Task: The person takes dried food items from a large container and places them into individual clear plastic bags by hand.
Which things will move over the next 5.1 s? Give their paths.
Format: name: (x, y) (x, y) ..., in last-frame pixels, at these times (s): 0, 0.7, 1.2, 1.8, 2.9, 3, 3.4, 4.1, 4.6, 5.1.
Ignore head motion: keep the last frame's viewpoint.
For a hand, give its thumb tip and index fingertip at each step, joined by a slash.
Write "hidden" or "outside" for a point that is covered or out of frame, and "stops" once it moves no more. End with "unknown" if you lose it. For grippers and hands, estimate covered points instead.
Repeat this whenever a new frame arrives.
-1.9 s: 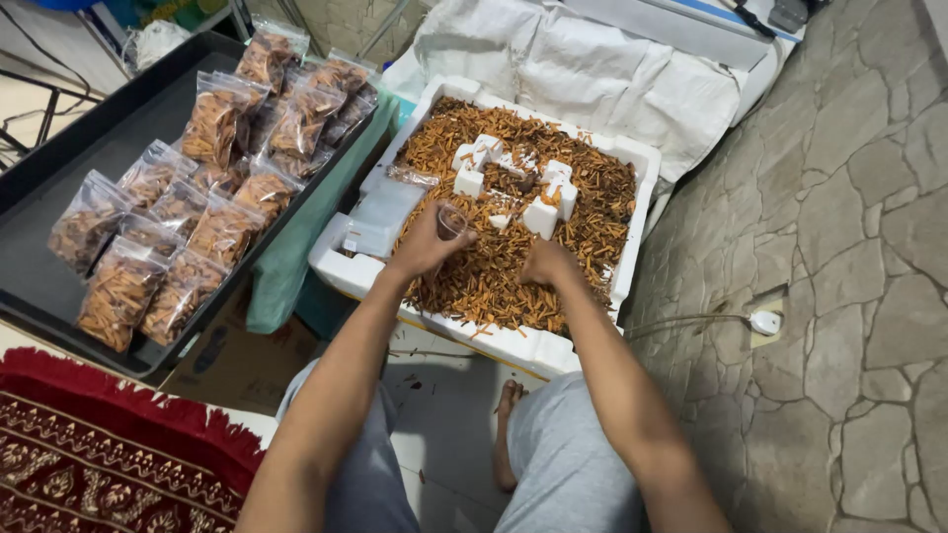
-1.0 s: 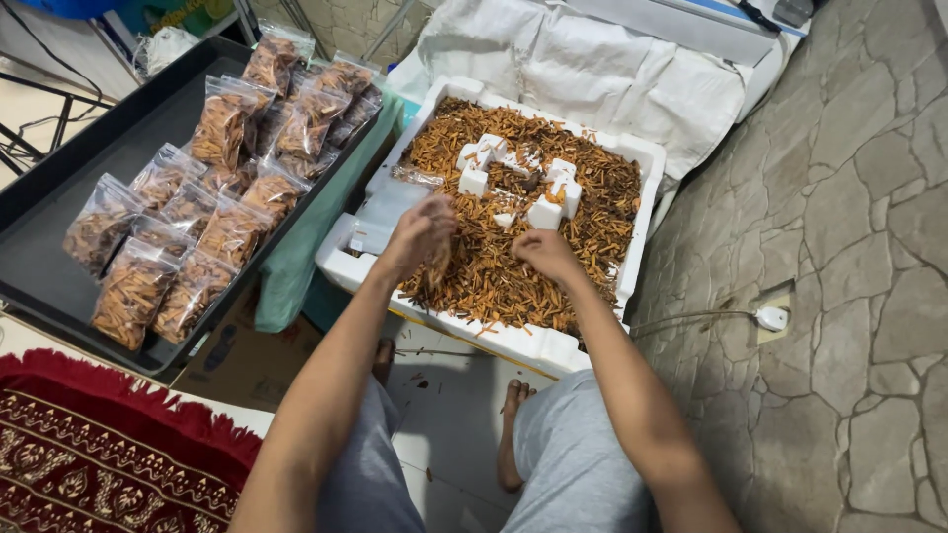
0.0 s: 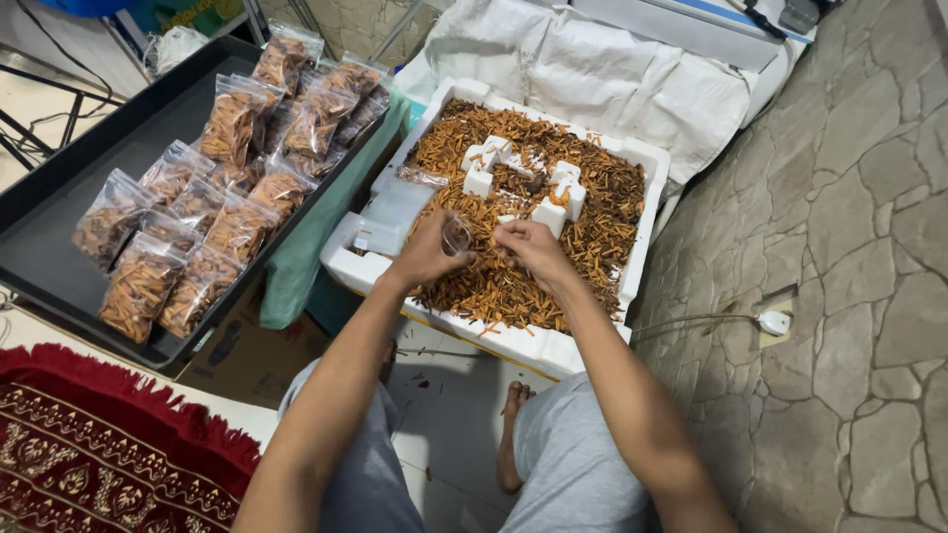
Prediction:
right hand: (495, 234)/(493, 236) (489, 287)/(497, 284) (489, 301)/(504, 292) (503, 271)/(509, 259) (493, 271)/(489, 271) (487, 285)/(488, 288) (481, 290)/(482, 288) (483, 233)/(484, 228) (479, 244)/(472, 220) (510, 246)/(510, 237)

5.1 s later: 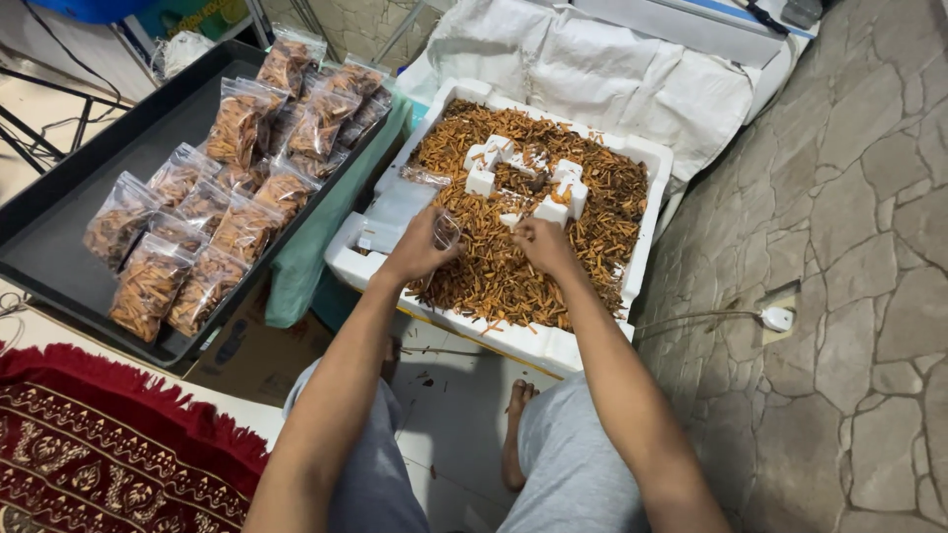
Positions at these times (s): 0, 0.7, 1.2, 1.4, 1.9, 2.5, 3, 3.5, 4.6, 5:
clear plastic zip bag partly filled with dried sticks: (443, 238) (446, 238) (446, 240) (449, 241) (444, 236) (421, 232) (422, 232) (452, 242) (405, 229) (425, 229)
left hand: (466, 253)/(450, 218) (469, 253)/(454, 218) (468, 255)/(452, 219) (471, 258)/(456, 222) (463, 244)/(458, 217) (405, 200)/(422, 172) (449, 211)/(434, 196) (471, 261)/(464, 226) (415, 207)/(411, 188) (439, 233)/(430, 199)
right hand: (511, 243)/(511, 234) (504, 247)/(504, 243) (502, 247)/(502, 249) (479, 235)/(479, 234) (483, 218)/(479, 216) (500, 236)/(502, 233) (499, 263)/(498, 259) (481, 228)/(480, 230) (492, 276)/(494, 277) (491, 262)/(487, 263)

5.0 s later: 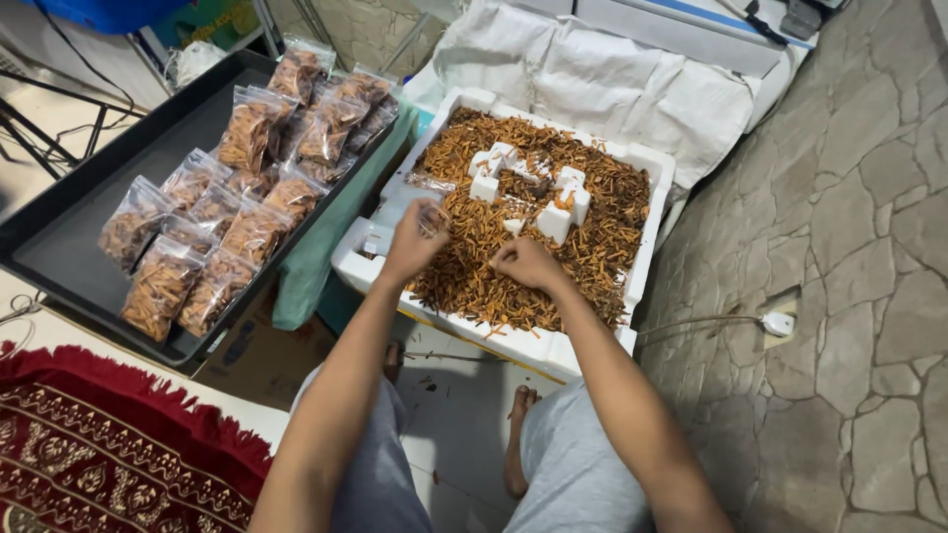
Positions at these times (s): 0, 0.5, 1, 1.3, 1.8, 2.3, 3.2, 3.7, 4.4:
clear plastic zip bag partly filled with dried sticks: (430, 232) (463, 244) (446, 248) (433, 241) (440, 240) (461, 245) (412, 229) (385, 211) (392, 219)
left hand: (444, 236)/(435, 203) (478, 260)/(470, 233) (436, 223)/(440, 188) (429, 222)/(438, 187) (454, 252)/(452, 222) (475, 264)/(474, 233) (416, 210)/(409, 186) (397, 206)/(373, 181) (407, 208)/(384, 191)
right hand: (494, 265)/(490, 266) (487, 236)/(481, 235) (501, 263)/(501, 265) (504, 264)/(506, 264) (507, 251)/(508, 251) (484, 234)/(479, 234) (508, 245)/(510, 233) (540, 257)/(546, 257) (515, 255)/(517, 263)

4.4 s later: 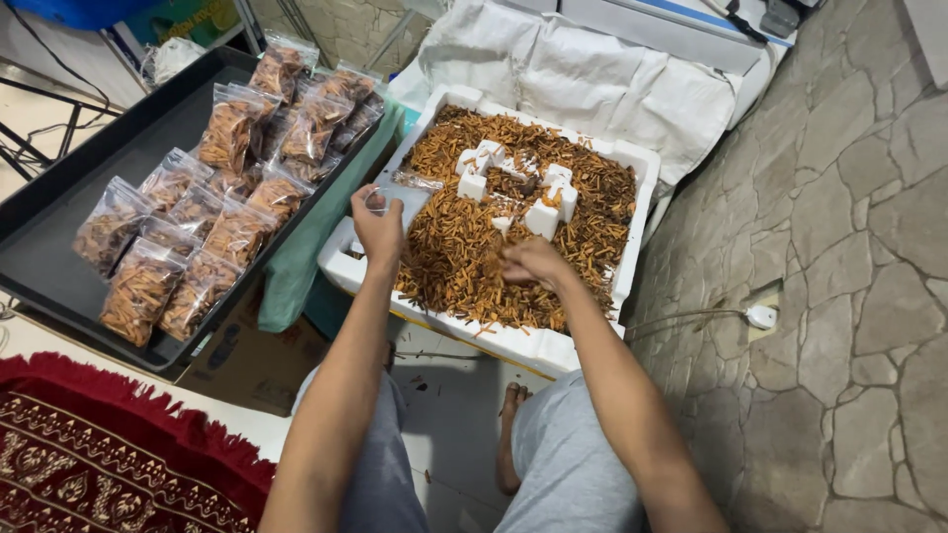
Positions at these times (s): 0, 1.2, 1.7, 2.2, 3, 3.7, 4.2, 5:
clear plastic zip bag partly filled with dried sticks: (382, 216) (401, 216) (440, 236) (439, 237) (421, 237) (429, 240) (434, 241) (436, 252)
left hand: (398, 205)/(374, 188) (418, 211)/(399, 195) (453, 248)/(445, 218) (452, 248)/(454, 214) (433, 221)/(428, 193) (447, 225)/(443, 201) (452, 234)/(450, 208) (450, 228)/(458, 211)
right hand: (506, 252)/(508, 260) (498, 271)/(498, 270) (491, 234)/(489, 232) (499, 223)/(492, 215) (507, 247)/(501, 237) (500, 244)/(501, 244) (506, 229)/(503, 226) (488, 246)/(484, 237)

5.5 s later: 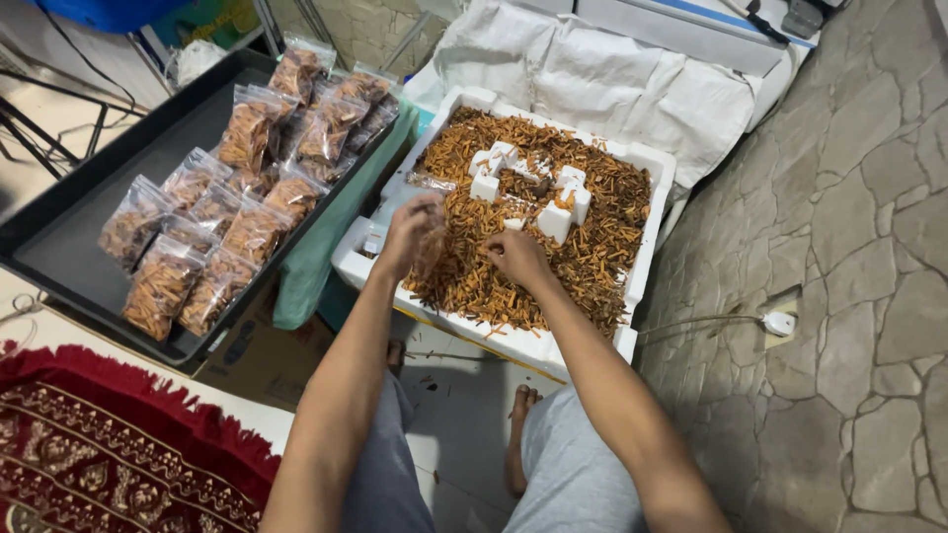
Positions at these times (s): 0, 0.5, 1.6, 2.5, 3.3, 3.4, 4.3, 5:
clear plastic zip bag partly filled with dried sticks: (430, 238) (445, 239) (463, 240) (463, 242) (434, 245) (426, 235) (461, 244) (427, 235)
left hand: (433, 220)/(444, 201) (459, 252)/(455, 222) (470, 246)/(476, 220) (491, 247)/(474, 235) (409, 220)/(424, 181) (426, 218)/(431, 186) (472, 261)/(471, 229) (434, 218)/(428, 192)
right hand: (489, 255)/(485, 248) (476, 232)/(484, 225) (461, 244)/(458, 231) (472, 223)/(468, 223) (493, 265)/(498, 259) (493, 263)/(497, 259) (484, 233)/(480, 228) (475, 266)/(472, 262)

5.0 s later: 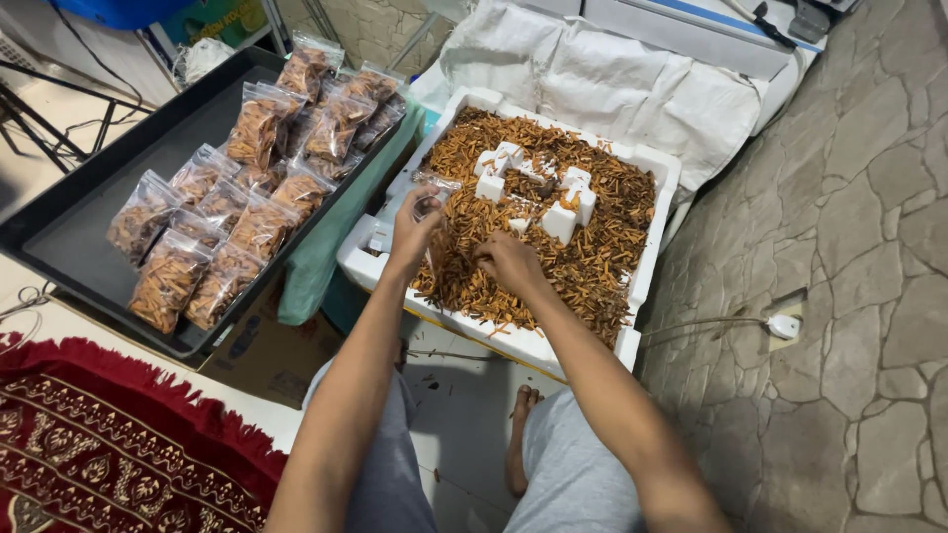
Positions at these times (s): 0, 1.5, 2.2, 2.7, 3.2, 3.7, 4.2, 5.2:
left hand: (442, 216)/(436, 190) (452, 227)/(448, 198) (460, 244)/(460, 211) (457, 238)/(455, 206) (452, 237)/(450, 206) (454, 240)/(454, 210) (459, 240)/(459, 209) (422, 222)/(434, 193)
right hand: (481, 265)/(478, 260) (469, 261)/(476, 253) (469, 222)/(471, 221) (465, 261)/(460, 260) (474, 256)/(471, 257) (468, 228)/(475, 226) (481, 209)/(484, 214) (486, 257)/(491, 248)

